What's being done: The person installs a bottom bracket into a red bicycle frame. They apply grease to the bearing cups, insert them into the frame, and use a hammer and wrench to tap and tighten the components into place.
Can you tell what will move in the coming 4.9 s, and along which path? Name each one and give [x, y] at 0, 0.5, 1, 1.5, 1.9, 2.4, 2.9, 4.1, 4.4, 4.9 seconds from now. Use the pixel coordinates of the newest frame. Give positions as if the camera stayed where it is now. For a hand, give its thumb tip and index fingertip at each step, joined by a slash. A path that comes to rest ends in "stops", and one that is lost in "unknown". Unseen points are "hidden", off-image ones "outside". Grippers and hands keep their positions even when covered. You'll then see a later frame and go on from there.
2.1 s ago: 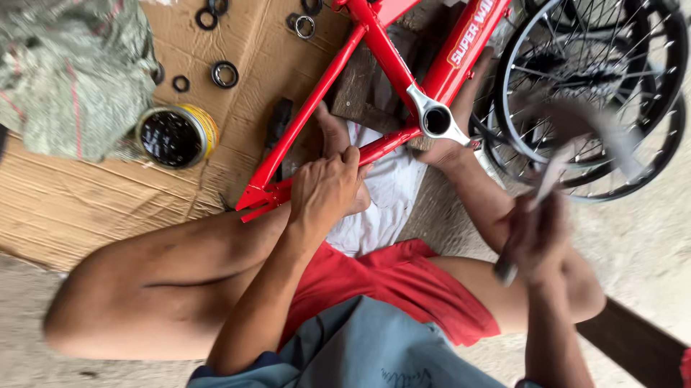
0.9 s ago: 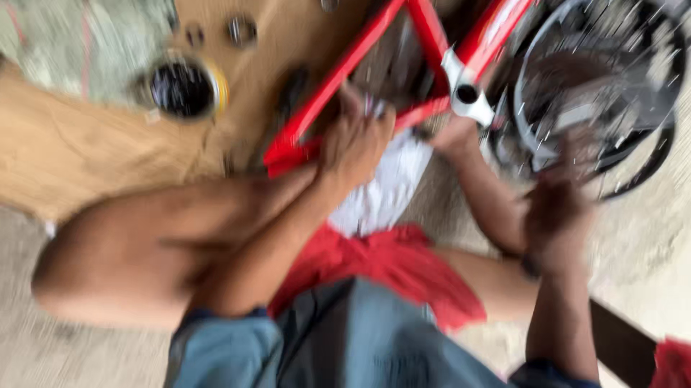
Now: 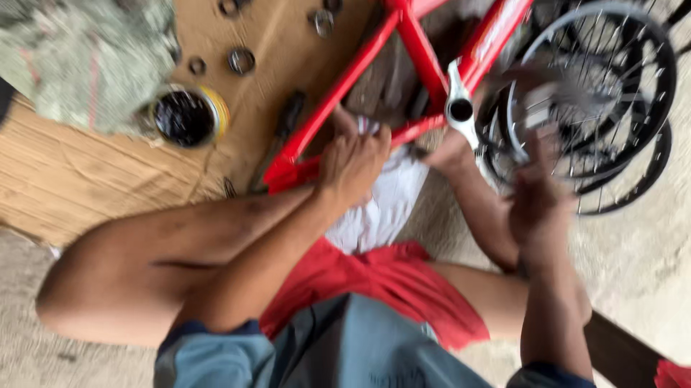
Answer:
red bicycle frame: [425, 65] [426, 57] [433, 60] [425, 59] [416, 49] [421, 48] [421, 48] [421, 48] [420, 39] [464, 25]
claw hammer: [540, 140] [522, 155] [530, 196] [406, 236] [408, 241] [408, 241] [408, 241] [578, 231] [545, 212] [506, 226]
silver two-armed wrench with bearing cup: [460, 109] [460, 109] [460, 109] [460, 109] [453, 102] [455, 108] [468, 83] stops
left hand: [367, 163]/[374, 144] [365, 152]/[367, 142] [397, 136]/[377, 129] [425, 105]/[407, 102] [427, 101]/[421, 49] [424, 64]/[431, 52] [162, 108]/[149, 64] [288, 57]/[280, 55] [333, 83]/[336, 74] [351, 73]/[340, 32]
right hand: [522, 172]/[553, 131] [510, 182]/[532, 145] [519, 221]/[538, 187] [424, 261]/[416, 237] [445, 188]/[451, 176] [451, 133]/[454, 129] [431, 162]/[448, 140] [483, 114]/[385, 108] [462, 115]/[405, 113] [493, 231]/[506, 235]

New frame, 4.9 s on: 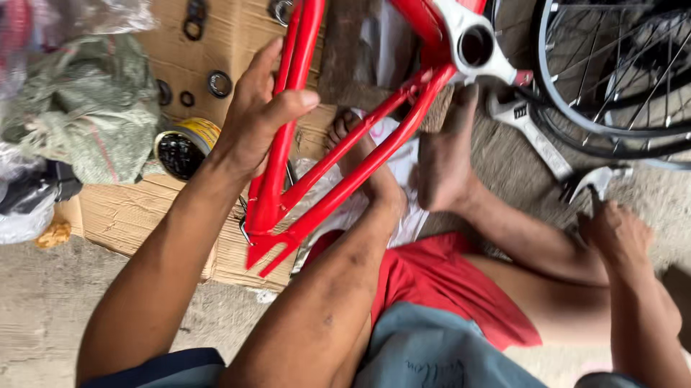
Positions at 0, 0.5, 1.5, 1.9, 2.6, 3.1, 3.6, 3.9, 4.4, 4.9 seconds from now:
red bicycle frame: [416, 19] [386, 80] [406, 44] [410, 36] stops
claw hammer: [599, 196] [595, 200] [584, 211] stops
yellow can of black grease: [185, 150] [185, 150] [185, 150] [188, 143] [287, 124] [305, 130] [326, 127] stops
left hand: [307, 102]/[301, 42] [408, 126]/[292, 46] [243, 145]/[189, 129] [238, 140]/[147, 138] [326, 146]/[236, 110] [344, 152]/[262, 112] [359, 155]/[293, 107] [361, 155]/[292, 108] [364, 160]/[294, 109] [364, 160]/[295, 109]
right hand: [574, 208]/[595, 211] [507, 153]/[510, 123] [447, 172]/[440, 171] [458, 189]/[467, 180] [322, 170]/[271, 116] [350, 173]/[307, 128] [355, 176]/[331, 151] [358, 165]/[338, 147] [353, 179]/[333, 162] [352, 179]/[339, 165]

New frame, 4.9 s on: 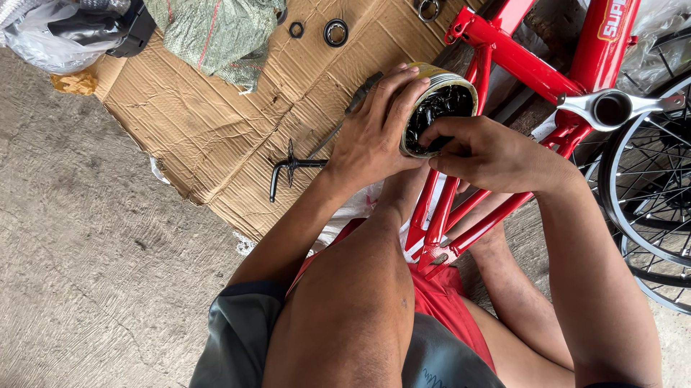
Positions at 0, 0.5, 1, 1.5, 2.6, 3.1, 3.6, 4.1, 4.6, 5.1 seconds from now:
red bicycle frame: [538, 75] [538, 75] [538, 75] [538, 75] [541, 60] [517, 58] [505, 104] [505, 106] [506, 106] [503, 111]
yellow can of black grease: [438, 111] [438, 112] [433, 115] [396, 94] [299, 99] stops
left hand: [435, 160]/[422, 79] [435, 159]/[419, 77] [432, 159]/[412, 79] [405, 137]/[365, 65] [478, 117]/[464, 141] [434, 95]/[420, 112] [420, 147]/[400, 152] [423, 148]/[402, 152] stops
right hand: [432, 165]/[421, 149] [450, 161]/[430, 150] [466, 156]/[446, 146] [545, 123]/[511, 101] [686, 156]/outside [611, 191]/[632, 152] [547, 207]/[537, 174] [566, 167]/[522, 164] [537, 206]/[526, 176] [530, 226]/[507, 179]

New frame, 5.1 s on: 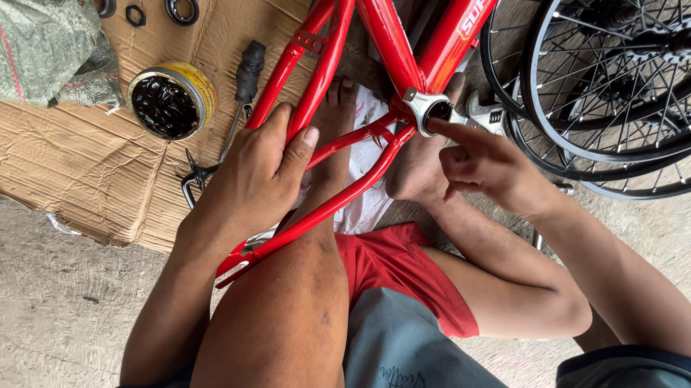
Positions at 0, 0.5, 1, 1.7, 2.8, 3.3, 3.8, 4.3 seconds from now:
red bicycle frame: [394, 52] [384, 56] [372, 44] [372, 44] [380, 56] stops
left hand: [312, 132]/[300, 140] [300, 139]/[272, 113] [445, 182]/[451, 115] [325, 56]/[301, 7] [311, 64]/[300, 35] stops
right hand: [459, 172]/[428, 123] [605, 155]/[560, 103] [625, 150]/[615, 82] [466, 151]/[489, 103] [411, 163]/[435, 103] [428, 153]/[449, 109] [391, 150]/[425, 105] [426, 153]/[438, 131]

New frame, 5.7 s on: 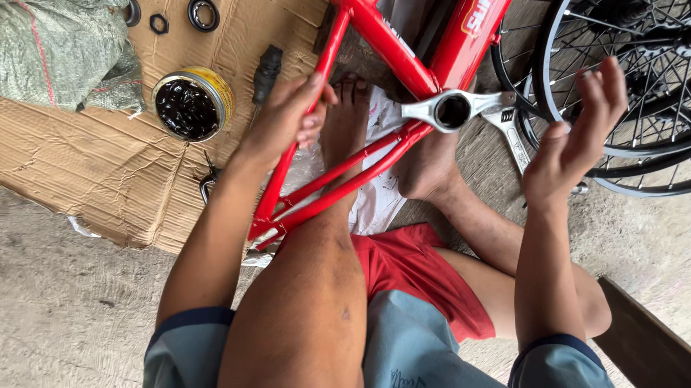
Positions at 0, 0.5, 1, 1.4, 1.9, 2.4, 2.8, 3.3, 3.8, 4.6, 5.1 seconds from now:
red bicycle frame: [402, 58] [388, 34] [399, 11] [406, 12] [389, 47] [378, 55] [343, 66] [345, 68] [345, 68] [340, 67] [359, 54]
silver two-armed wrench with bearing cup: [451, 111] [451, 111] [451, 111] [451, 111] [408, 103] [447, 139] [456, 136] [423, 134] [454, 165] [507, 148] [534, 146]
left hand: [315, 86]/[325, 106] [378, 135]/[359, 109] [363, 104]/[343, 80] [373, 102]/[356, 75] [340, 114]/[326, 97] [319, 115]/[321, 124] [264, 107]/[281, 124] [299, 122]/[278, 99] [405, 191]/[403, 145] [362, 155]/[356, 128] [382, 146]/[380, 110]
right hand: [563, 122]/[582, 68] outside unknown

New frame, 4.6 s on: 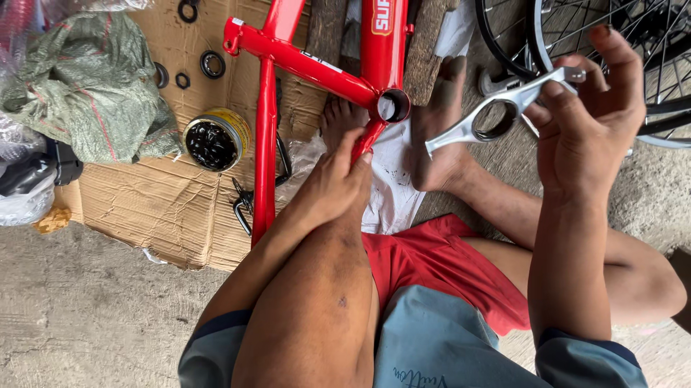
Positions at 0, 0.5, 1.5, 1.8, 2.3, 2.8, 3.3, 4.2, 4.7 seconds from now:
red bicycle frame: [329, 78] [342, 62] [338, 71] [331, 72] stops
claw hammer: [598, 187] [598, 187] [598, 187] [598, 187] [598, 187] [598, 187] [598, 187] [624, 187] [668, 166]
silver two-armed wrench with bearing cup: [496, 119] [518, 111] [393, 96] [383, 96] [386, 96] [392, 100] [402, 103] [394, 98] [396, 94]
left hand: [366, 154]/[358, 130] [382, 143]/[376, 108] [391, 150]/[353, 95] [394, 132]/[372, 83] [394, 124]/[373, 82] [397, 121]/[365, 70] [387, 128]/[351, 71] [373, 111]/[356, 100] [374, 111]/[364, 107]
right hand: [549, 83]/[592, 40] [574, 68]/[615, 26] [457, 65]/[479, 35] [450, 64]/[468, 40] [488, 84]/[506, 53] [670, 157]/outside [675, 213]/outside [613, 196]/[630, 190] [619, 208]/[655, 146]

